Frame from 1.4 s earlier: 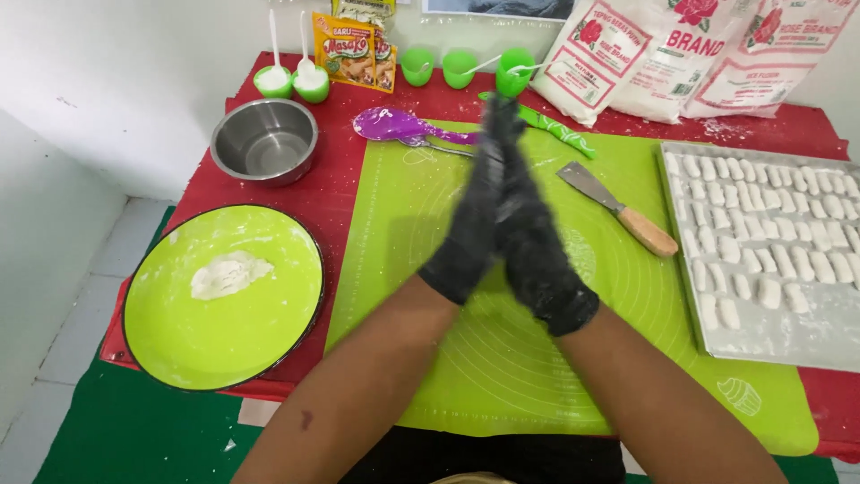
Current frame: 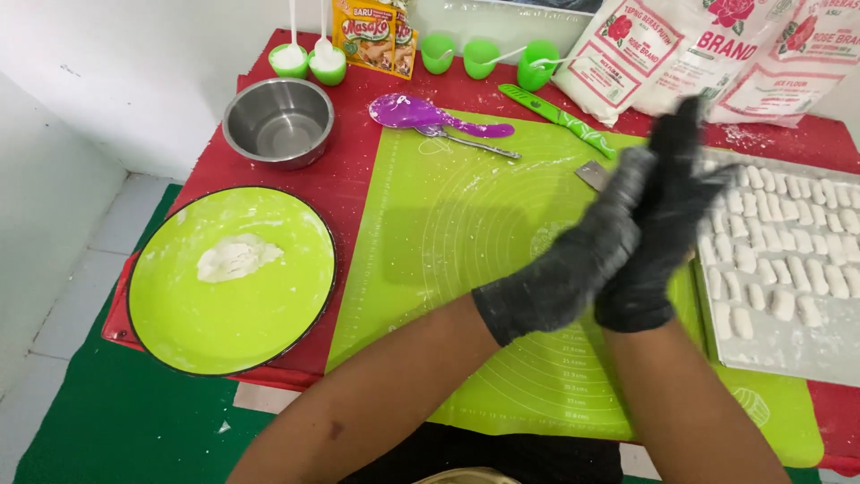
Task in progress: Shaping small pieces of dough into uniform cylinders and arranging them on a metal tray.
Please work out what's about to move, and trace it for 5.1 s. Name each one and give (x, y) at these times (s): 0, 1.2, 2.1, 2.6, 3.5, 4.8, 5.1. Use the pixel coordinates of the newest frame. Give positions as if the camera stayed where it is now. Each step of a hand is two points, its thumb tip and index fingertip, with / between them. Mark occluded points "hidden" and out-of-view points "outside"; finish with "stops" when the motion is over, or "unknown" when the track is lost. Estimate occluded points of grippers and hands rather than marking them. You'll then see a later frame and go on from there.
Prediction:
small white dough piece: hidden (540, 252) (557, 276) (569, 292) (507, 225) hidden hidden
left hand: (657, 211)/(644, 143) (440, 90)/(452, 38) (525, 342)/(495, 250) (524, 341)/(486, 249) (523, 344)/(464, 241) stops
right hand: (700, 177)/(672, 129) (546, 260)/(529, 228) (515, 281)/(505, 231) (582, 329)/(579, 271) (478, 164)/(468, 95) (481, 167)/(467, 112) (486, 165)/(481, 102)

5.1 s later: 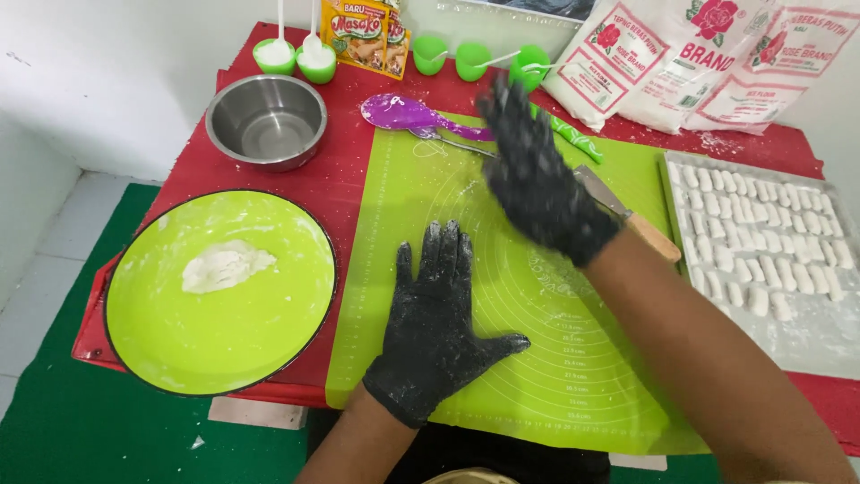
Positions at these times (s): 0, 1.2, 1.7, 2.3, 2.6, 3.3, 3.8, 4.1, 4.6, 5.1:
small white dough piece: hidden hidden hidden (595, 295) (590, 292) (580, 287) (572, 284) (572, 284) (569, 281) (534, 281)
left hand: (525, 342)/(464, 238) (525, 340)/(466, 240) (524, 341)/(465, 240) (524, 341)/(470, 240) (526, 340)/(470, 240) (525, 341)/(466, 241) (525, 341)/(469, 241) (524, 342)/(469, 242) (525, 341)/(471, 243) (514, 301)/(514, 251)
right hand: (488, 163)/(485, 100) (460, 187)/(459, 128) (489, 244)/(482, 178) (600, 348)/(605, 275) (520, 273)/(514, 208) (475, 219)/(471, 152) (630, 344)/(625, 279) (572, 306)/(593, 253) (562, 289)/(577, 274) (535, 296)/(535, 258)

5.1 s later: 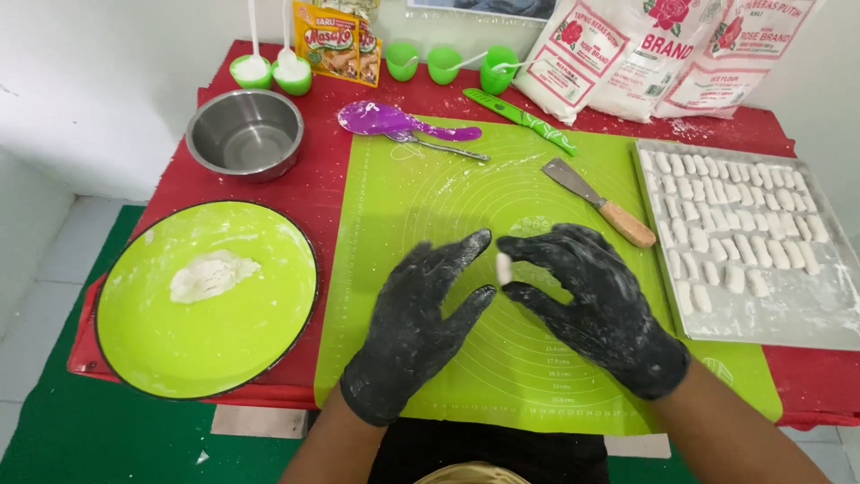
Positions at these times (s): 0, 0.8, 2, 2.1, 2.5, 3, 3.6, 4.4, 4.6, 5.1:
small white dough piece: (504, 269) (478, 270) (479, 272) (480, 272) (479, 274) (482, 271) (473, 278) (483, 273) (480, 273) (488, 280)
left hand: (487, 290)/(482, 241) (483, 282)/(479, 254) (478, 277)/(478, 256) (480, 276)/(479, 256) (478, 278)/(480, 257) (478, 283)/(476, 256) (481, 280)/(480, 258) (480, 284)/(477, 257) (480, 285)/(474, 255) (488, 299)/(480, 262)
right hand: (507, 285)/(504, 248) (485, 289)/(482, 256) (485, 279)/(486, 265) (486, 280)/(487, 267) (493, 270)/(488, 252) (491, 281)/(489, 256) (481, 287)/(477, 268) (498, 278)/(489, 257) (495, 283)/(486, 257) (489, 292)/(485, 260)

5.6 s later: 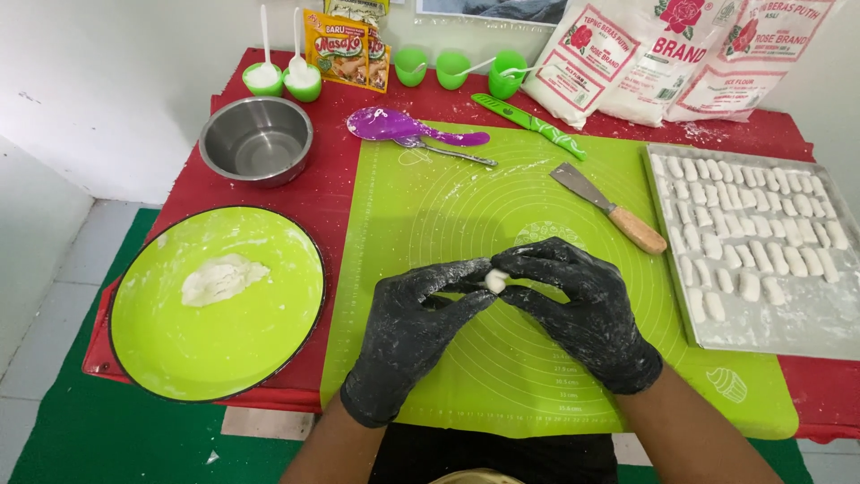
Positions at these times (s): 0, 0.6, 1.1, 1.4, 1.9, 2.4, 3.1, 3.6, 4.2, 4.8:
small white dough piece: (496, 281) (495, 280) (498, 285) (497, 282) (490, 275) (493, 286) (494, 286) (491, 287) (532, 262) (539, 261)
right hand: (502, 289)/(498, 264) (503, 286)/(499, 261) (499, 295)/(501, 266) (500, 293)/(500, 266) (499, 288)/(500, 262) (494, 299)/(490, 271) (501, 290)/(497, 274) (502, 295)/(495, 275) (525, 267)/(520, 242) (541, 268)/(528, 244)

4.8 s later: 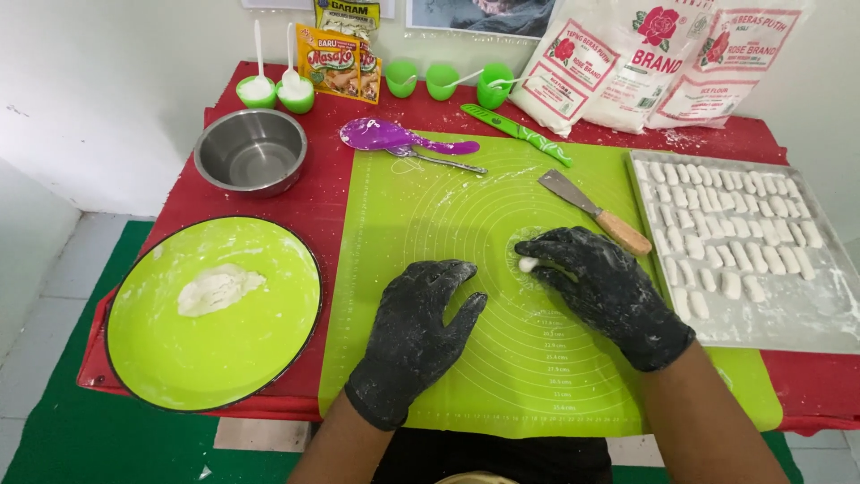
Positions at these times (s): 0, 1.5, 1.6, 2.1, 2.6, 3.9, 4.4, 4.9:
small white dough piece: (528, 263) hidden hidden (544, 281) (480, 222) hidden (471, 219) (526, 269)
left hand: (482, 301)/(472, 267) (468, 287)/(461, 270) stops
right hand: (530, 271)/(517, 247) (482, 286)/(476, 217) (514, 317)/(510, 247) (525, 309)/(521, 234) (429, 140)/(405, 97) (451, 236)/(443, 177) (428, 144)/(408, 94) (561, 333)/(553, 270)

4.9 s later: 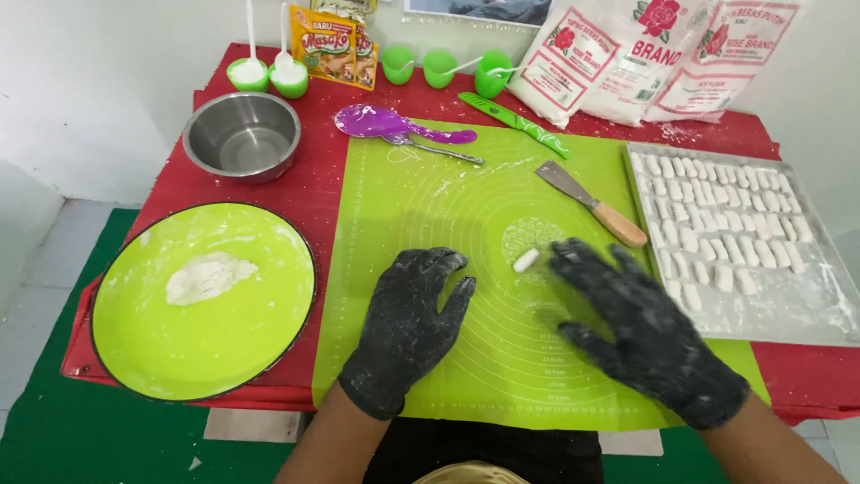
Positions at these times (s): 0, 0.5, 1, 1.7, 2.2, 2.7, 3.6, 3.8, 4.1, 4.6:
small white dough piece: (525, 259) (528, 262) (526, 265) hidden hidden (478, 227) (517, 256) (516, 258) (505, 262) hidden
right hand: (559, 324)/(552, 261) (519, 280)/(539, 251) (528, 282)/(532, 243) (478, 294)/(475, 221) (426, 153)/(399, 112) (478, 278)/(466, 210) (505, 269)/(531, 251) (504, 275)/(527, 233) (476, 286)/(479, 212) (417, 161)/(397, 121)

